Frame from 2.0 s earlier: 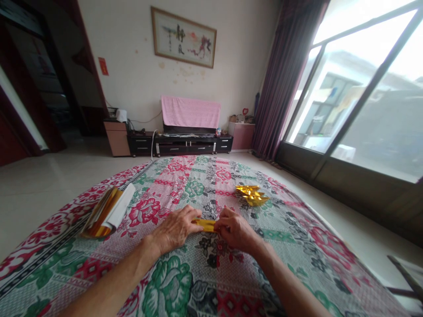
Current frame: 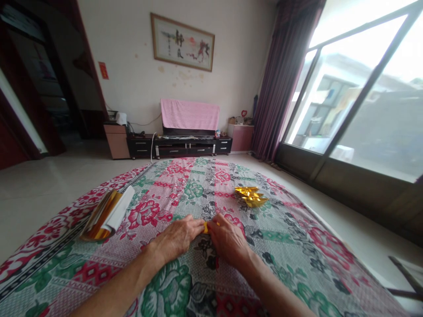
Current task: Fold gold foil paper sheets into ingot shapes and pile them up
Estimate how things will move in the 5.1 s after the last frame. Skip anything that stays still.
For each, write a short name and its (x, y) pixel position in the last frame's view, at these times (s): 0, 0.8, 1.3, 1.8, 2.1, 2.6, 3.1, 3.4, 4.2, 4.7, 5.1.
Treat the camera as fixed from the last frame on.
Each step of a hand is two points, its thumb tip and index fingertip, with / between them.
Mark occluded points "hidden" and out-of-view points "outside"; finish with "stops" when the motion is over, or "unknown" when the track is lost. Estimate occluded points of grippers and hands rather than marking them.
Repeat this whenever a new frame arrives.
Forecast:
gold foil paper sheet: (206, 227) (201, 227) (205, 228) (208, 228) (209, 229) (214, 229) (210, 226) (209, 225) (202, 209) (206, 229) (206, 235)
left hand: (195, 233)/(208, 234) (175, 221)/(188, 221) (196, 234)/(209, 231) (195, 234)/(207, 233) (196, 233)/(207, 233) (196, 232)/(205, 235) (199, 230)/(206, 228) (201, 229)/(207, 227) (196, 213)/(200, 214) (196, 220)/(204, 220) (196, 226)/(205, 219)
right hand: (211, 230)/(210, 232) (211, 228)/(210, 231) (211, 229)/(210, 231) (215, 228)/(212, 233) (217, 229)/(215, 233) (225, 233)/(225, 232) (225, 229)/(218, 226) (224, 226)/(218, 228) (212, 212)/(221, 198) (218, 227)/(210, 219) (217, 228)/(210, 224)

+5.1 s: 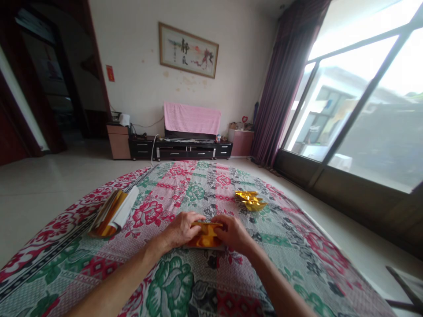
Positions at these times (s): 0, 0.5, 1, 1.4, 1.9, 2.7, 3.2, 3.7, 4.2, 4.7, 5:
gold foil paper sheet: (207, 236) (205, 236) (205, 236) (205, 239) (207, 237) (210, 226) (203, 233) (204, 232) (201, 239) (216, 249) (213, 233)
left hand: (198, 227)/(207, 220) (195, 226)/(201, 227) (192, 226)/(199, 228) (190, 229)/(197, 233) (193, 231)/(201, 229) (199, 228)/(208, 209) (203, 217)/(204, 216) (201, 217)/(206, 212) (201, 221)/(205, 206) (201, 227)/(213, 227) (204, 233)/(203, 234)
right hand: (219, 230)/(211, 225) (218, 227)/(213, 229) (221, 232)/(215, 231) (223, 235)/(216, 235) (222, 229)/(217, 229) (216, 215)/(217, 208) (209, 217)/(208, 215) (206, 220)/(206, 222) (213, 220)/(211, 219) (213, 222)/(211, 216) (225, 213)/(221, 209)

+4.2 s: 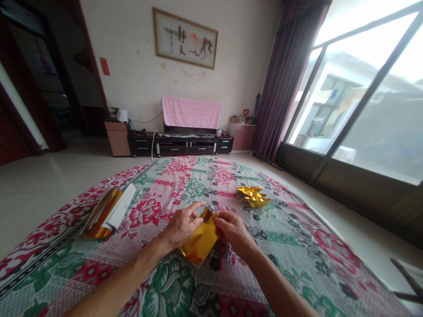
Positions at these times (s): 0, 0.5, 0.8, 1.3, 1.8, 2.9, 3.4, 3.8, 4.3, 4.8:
gold foil paper sheet: (202, 240) (218, 249) (215, 233) (211, 231) (208, 229) stops
left hand: (201, 220)/(206, 204) (202, 227)/(214, 226) (205, 232)/(204, 234) (200, 239)/(201, 242) (195, 232)/(194, 236) (191, 226)/(190, 231) stops
right hand: (214, 219)/(212, 218) (214, 221)/(212, 214) (227, 212)/(222, 207) (220, 245)/(219, 248) (220, 240)/(221, 247) (219, 235)/(223, 241) stops

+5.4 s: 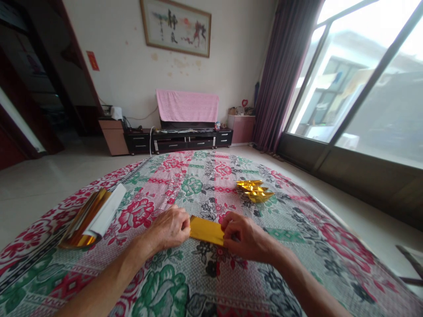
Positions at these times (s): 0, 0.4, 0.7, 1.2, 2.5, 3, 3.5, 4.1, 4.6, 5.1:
left hand: (185, 226)/(184, 230) (186, 225)/(184, 230) (186, 225)/(184, 231) (186, 226)/(184, 231) (185, 225)/(185, 230) (185, 227)/(187, 228) (185, 227)/(191, 233) (198, 233)/(192, 235) (198, 234)/(193, 233) (188, 231)/(191, 232)
right hand: (229, 241)/(229, 245) (231, 243)/(230, 246) (232, 239)/(231, 246) (232, 238)/(233, 243) (230, 241)/(215, 244) (222, 241)/(216, 246) (213, 237)/(216, 241) stops

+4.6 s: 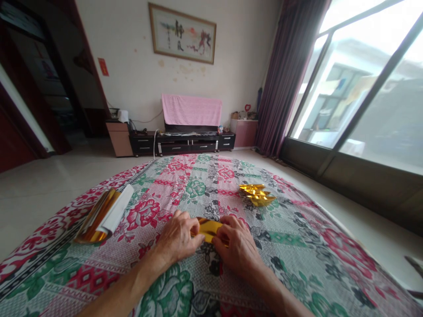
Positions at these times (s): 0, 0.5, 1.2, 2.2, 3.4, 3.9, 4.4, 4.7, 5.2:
gold foil paper sheet: (209, 230) (207, 230) (208, 230) (211, 232) (212, 230) (208, 228) (204, 225) (201, 235) (201, 235)
left hand: (202, 235)/(197, 234) (192, 231)/(195, 232) (199, 231)/(194, 232) (201, 235)/(194, 233) (201, 224)/(200, 221) (198, 223)/(197, 223) (189, 216)/(192, 216) (179, 208)/(185, 205) (188, 220)/(194, 212)
right hand: (218, 237)/(220, 242) (218, 238)/(220, 242) (219, 237)/(219, 242) (228, 242)/(220, 236) (224, 226)/(218, 226) (217, 234)/(212, 227) (220, 245)/(207, 221) (213, 259)/(200, 240) (201, 275)/(200, 257)

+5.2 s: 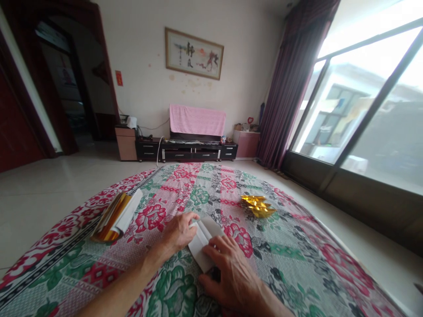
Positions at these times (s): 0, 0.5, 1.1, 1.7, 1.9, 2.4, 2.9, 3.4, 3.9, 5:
gold foil paper sheet: (205, 241) (205, 238) (212, 240) (213, 235) (213, 235) (210, 235) (209, 238) (207, 232) (204, 232) (207, 237)
left hand: (192, 226)/(198, 219) (197, 219)/(202, 219) (206, 241)/(209, 234) (205, 236)/(210, 228) (206, 236)/(210, 230) (206, 236)/(210, 227) (206, 236)/(210, 231) (204, 234)/(208, 220) (194, 226)/(206, 214) (208, 244)/(208, 227)
right hand: (204, 280)/(204, 262) (208, 265)/(201, 264) (224, 230)/(218, 225) (227, 219)/(221, 214) (224, 222)/(219, 215) (217, 227)/(211, 218) (216, 228)/(210, 220) (212, 233)/(205, 227) (210, 236)/(206, 234) (215, 238)/(207, 231)

